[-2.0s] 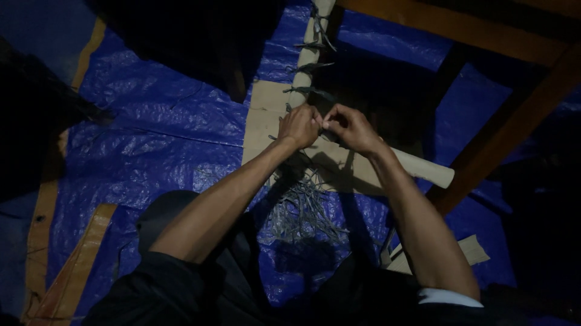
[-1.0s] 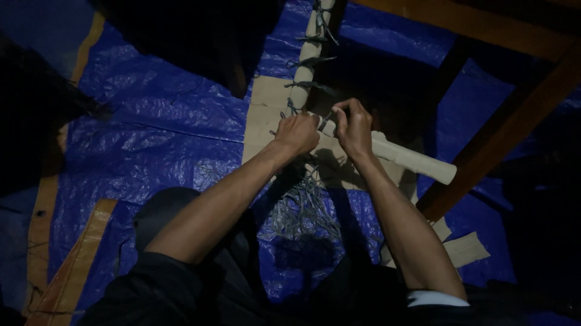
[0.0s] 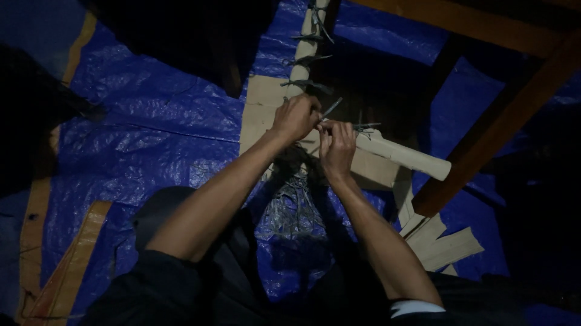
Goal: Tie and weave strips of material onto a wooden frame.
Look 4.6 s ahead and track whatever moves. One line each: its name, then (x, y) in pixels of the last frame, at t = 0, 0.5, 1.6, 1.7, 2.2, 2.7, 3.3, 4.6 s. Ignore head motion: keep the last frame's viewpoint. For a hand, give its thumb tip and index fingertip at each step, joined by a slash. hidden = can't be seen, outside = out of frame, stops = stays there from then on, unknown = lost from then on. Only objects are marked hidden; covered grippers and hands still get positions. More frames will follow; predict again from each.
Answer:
left hand: (316, 111)/(316, 110) (314, 120)/(322, 111) (315, 115)/(313, 113) (318, 113)/(313, 113) (319, 110)/(317, 115) (309, 128)/(309, 125) (312, 125)/(308, 122) (320, 102)/(310, 103)
right hand: (320, 128)/(324, 127) (326, 127)/(328, 123) (326, 113)/(338, 114) (325, 113)/(338, 117) (328, 112)/(333, 111) (326, 110)/(331, 112) (325, 119)/(327, 114) (322, 117)/(321, 121)

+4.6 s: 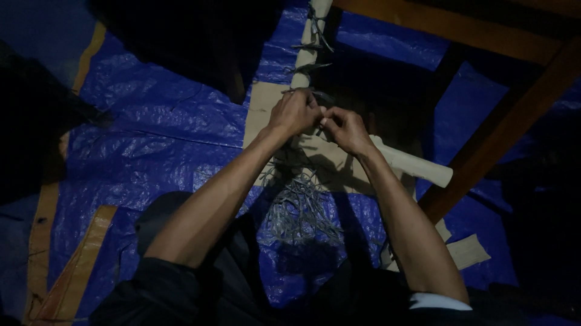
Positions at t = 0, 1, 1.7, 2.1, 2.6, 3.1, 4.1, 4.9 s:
left hand: (321, 105)/(311, 106) (306, 127)/(304, 107) (318, 117)/(309, 118) (319, 122)/(309, 119) (309, 107)/(309, 112) (318, 127)/(315, 114) (313, 119)/(317, 116) (316, 124)/(314, 120)

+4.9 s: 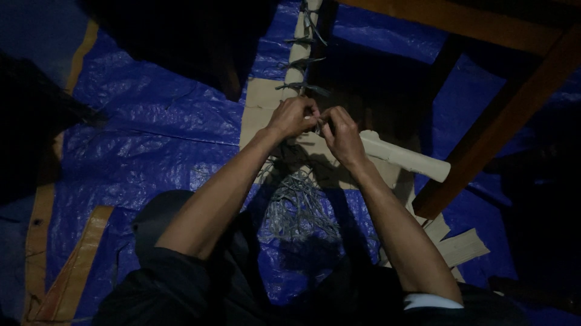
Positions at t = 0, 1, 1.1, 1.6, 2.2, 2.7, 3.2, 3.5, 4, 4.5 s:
grey plastic tying strip: (319, 125) (321, 122) (321, 122) (318, 122) (319, 120) (319, 121) (319, 122) (357, 120) stops
left hand: (315, 121)/(313, 116) (309, 118)/(307, 115) (309, 118)/(307, 116) (308, 118)/(307, 116) (307, 118)/(305, 114) (310, 114)/(313, 108) (315, 113)/(312, 114) (321, 104)/(320, 101) (331, 110)/(331, 108) (327, 115)/(326, 107)
right hand: (323, 124)/(325, 118) (328, 117)/(332, 118) (328, 117)/(334, 119) (322, 122)/(326, 118) (325, 116)/(330, 119) (328, 114)/(328, 116) (328, 113)/(328, 115) (341, 113)/(342, 108) (346, 197)/(348, 199) (333, 207)/(344, 202)

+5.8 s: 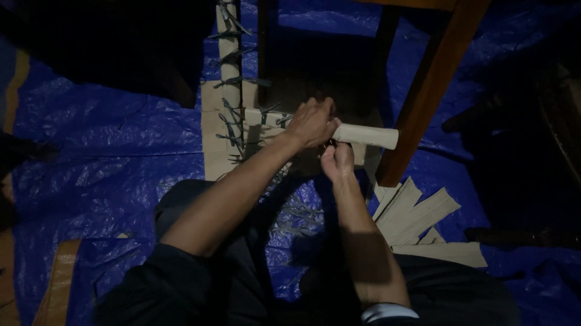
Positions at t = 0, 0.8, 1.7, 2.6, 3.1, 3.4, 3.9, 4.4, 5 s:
grey plastic tying strip: (329, 143) (323, 122) (335, 116) (326, 129) (326, 126) (326, 128) (326, 127) (327, 126) (328, 119)
left hand: (337, 121)/(331, 110) (335, 100)/(333, 80) (327, 118)/(329, 114) (328, 111)/(326, 110) (329, 106)/(328, 111) (326, 101)/(328, 107) (325, 99)/(326, 97) (326, 100)/(328, 100) (323, 109)/(322, 107)
right hand: (340, 132)/(335, 121) (312, 159)/(312, 154) (350, 90)/(344, 98) (324, 133)/(331, 119) (325, 142)/(318, 142) (322, 152)/(319, 154) (328, 157)/(330, 160) (321, 167)/(321, 162) (339, 105)/(335, 105)

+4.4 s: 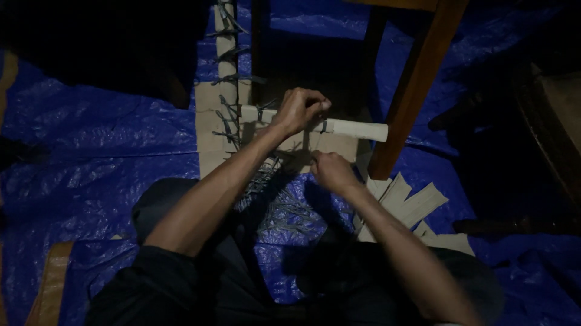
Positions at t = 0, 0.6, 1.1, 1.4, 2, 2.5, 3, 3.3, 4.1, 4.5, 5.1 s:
left hand: (323, 101)/(325, 101) (320, 109)/(319, 108) (324, 107)/(323, 106) (319, 107)/(317, 104) (318, 102)/(316, 99) (324, 126)/(318, 107) (319, 119)/(312, 105) (321, 119)/(314, 105) (310, 136)/(310, 134) (319, 122)/(317, 119) (318, 111)/(319, 111)
right hand: (319, 167)/(319, 162) (336, 106)/(332, 106) (324, 120)/(322, 117) (324, 115)/(324, 116) (323, 113)/(319, 121) (329, 108)/(325, 118) (323, 121)/(323, 120) (325, 115)/(328, 111) (334, 102)/(334, 104) (336, 109)/(336, 106) (327, 122)/(329, 119)

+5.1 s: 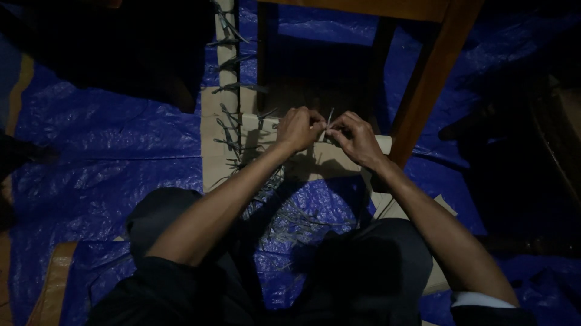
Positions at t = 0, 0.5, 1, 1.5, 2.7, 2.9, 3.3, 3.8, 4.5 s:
right hand: (330, 133)/(332, 129) (337, 132)/(337, 128) (337, 122)/(338, 122) stops

